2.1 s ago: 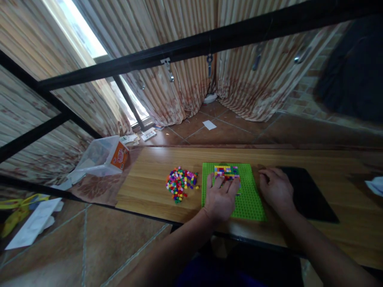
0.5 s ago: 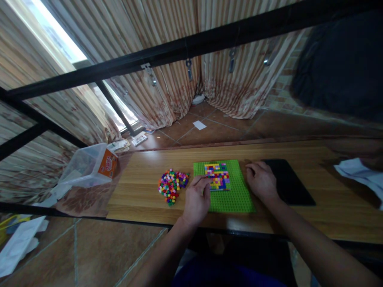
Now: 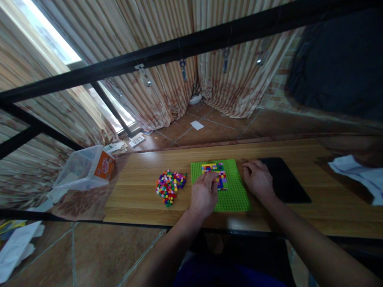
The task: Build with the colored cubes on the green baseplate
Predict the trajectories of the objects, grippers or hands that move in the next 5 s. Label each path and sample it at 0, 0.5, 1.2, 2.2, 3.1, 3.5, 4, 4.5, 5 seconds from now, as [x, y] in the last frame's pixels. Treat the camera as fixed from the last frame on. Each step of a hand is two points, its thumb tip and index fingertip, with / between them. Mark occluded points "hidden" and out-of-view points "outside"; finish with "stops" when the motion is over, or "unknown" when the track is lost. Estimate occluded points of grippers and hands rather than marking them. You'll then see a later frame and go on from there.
left hand: [215, 182]/[220, 177] [221, 180]/[224, 180] [220, 179]/[221, 180] [222, 189]/[223, 179] [175, 184]/[177, 184] [179, 188]/[182, 183] [179, 185]/[181, 182] [180, 181]/[181, 181] [214, 182]/[216, 180]

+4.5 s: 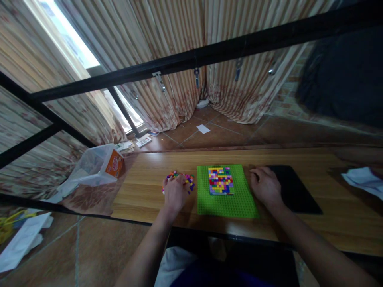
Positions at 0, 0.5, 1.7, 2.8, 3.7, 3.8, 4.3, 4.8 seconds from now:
left hand: [186, 183]/[187, 183] [221, 186]/[223, 184] [231, 183]/[232, 186] [208, 188]/[208, 179] [159, 175]/[159, 173] stops
right hand: [253, 174]/[249, 174] [253, 175]/[249, 173] [253, 174]/[249, 174] [253, 172]/[250, 173] [189, 194]/[187, 195] [188, 195]/[186, 196] [218, 199]/[215, 195] [219, 187]/[219, 187]

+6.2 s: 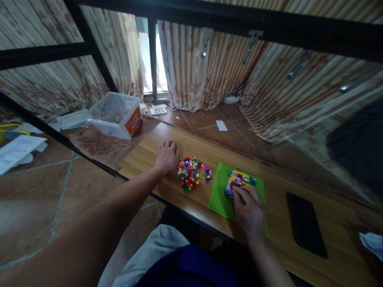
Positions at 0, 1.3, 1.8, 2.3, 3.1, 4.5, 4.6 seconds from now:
small white cube: hidden hidden [230, 192] [236, 183] hidden hidden hidden
right hand: [235, 192]/[231, 188] [208, 181]/[204, 181] [234, 199]/[228, 194] [237, 191]/[234, 179] [237, 191]/[236, 179] [237, 187]/[237, 178] [238, 188]/[238, 178]

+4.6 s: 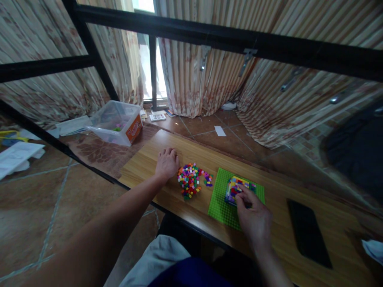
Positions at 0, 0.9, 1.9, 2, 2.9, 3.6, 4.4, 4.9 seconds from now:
right hand: [239, 195]/[238, 186] [211, 185]/[206, 184] [241, 199]/[237, 194] [240, 197]/[235, 194] [243, 198]/[242, 195] [241, 194]/[239, 194] [208, 188]/[203, 185] [206, 187]/[201, 187]

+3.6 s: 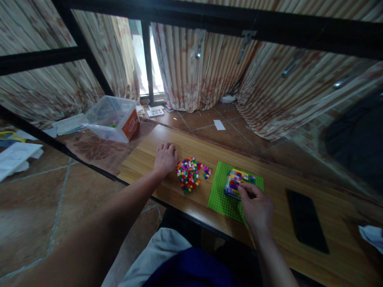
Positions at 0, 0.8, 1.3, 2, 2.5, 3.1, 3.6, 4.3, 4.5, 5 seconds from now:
right hand: [240, 186]/[239, 186] [207, 182]/[203, 179] [205, 180]/[200, 181] [244, 191]/[240, 189] [242, 189]/[239, 188] [249, 190]/[246, 189] [244, 188]/[244, 189] [243, 188]/[243, 188] [244, 188]/[244, 189] [205, 178]/[202, 173]

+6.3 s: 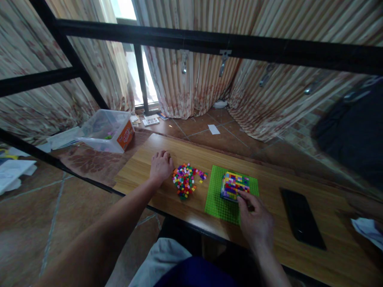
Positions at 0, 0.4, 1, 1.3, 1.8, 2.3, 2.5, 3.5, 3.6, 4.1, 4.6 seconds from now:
small yellow cube: hidden hidden hidden hidden hidden hidden hidden [221, 200] [235, 201] [238, 193] [240, 192]
right hand: [239, 197]/[237, 194] [237, 192]/[236, 193] [242, 194]/[241, 193] [242, 192]/[241, 193] [241, 191]/[240, 193] [241, 191]/[240, 193] [229, 192]/[227, 190] [223, 204]/[221, 200] [236, 204]/[235, 200] [242, 195]/[239, 193] [240, 191]/[243, 187]

